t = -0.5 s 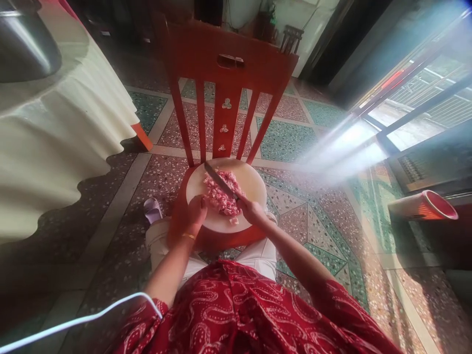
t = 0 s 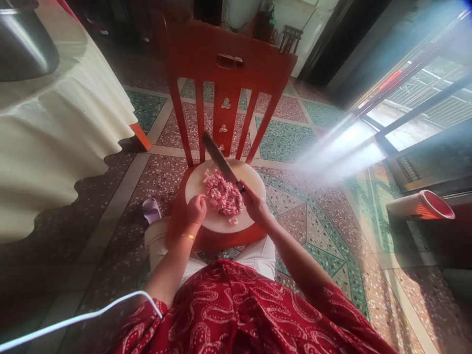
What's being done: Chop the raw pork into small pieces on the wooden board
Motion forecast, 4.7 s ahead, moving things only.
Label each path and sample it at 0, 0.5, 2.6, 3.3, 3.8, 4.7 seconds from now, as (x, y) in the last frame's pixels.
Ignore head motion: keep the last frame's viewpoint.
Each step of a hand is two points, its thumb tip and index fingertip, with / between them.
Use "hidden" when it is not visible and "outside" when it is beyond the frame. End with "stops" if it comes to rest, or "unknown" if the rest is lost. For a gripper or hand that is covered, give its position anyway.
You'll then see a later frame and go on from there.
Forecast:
steel cleaver with dark handle: (223, 164) (239, 148) (244, 155) (243, 160) (248, 156) (240, 170)
right hand: (244, 197)/(239, 186) (248, 194)/(246, 182) (253, 188)/(252, 178) (257, 185)/(254, 176) (259, 185)/(257, 176) (253, 195)/(251, 186)

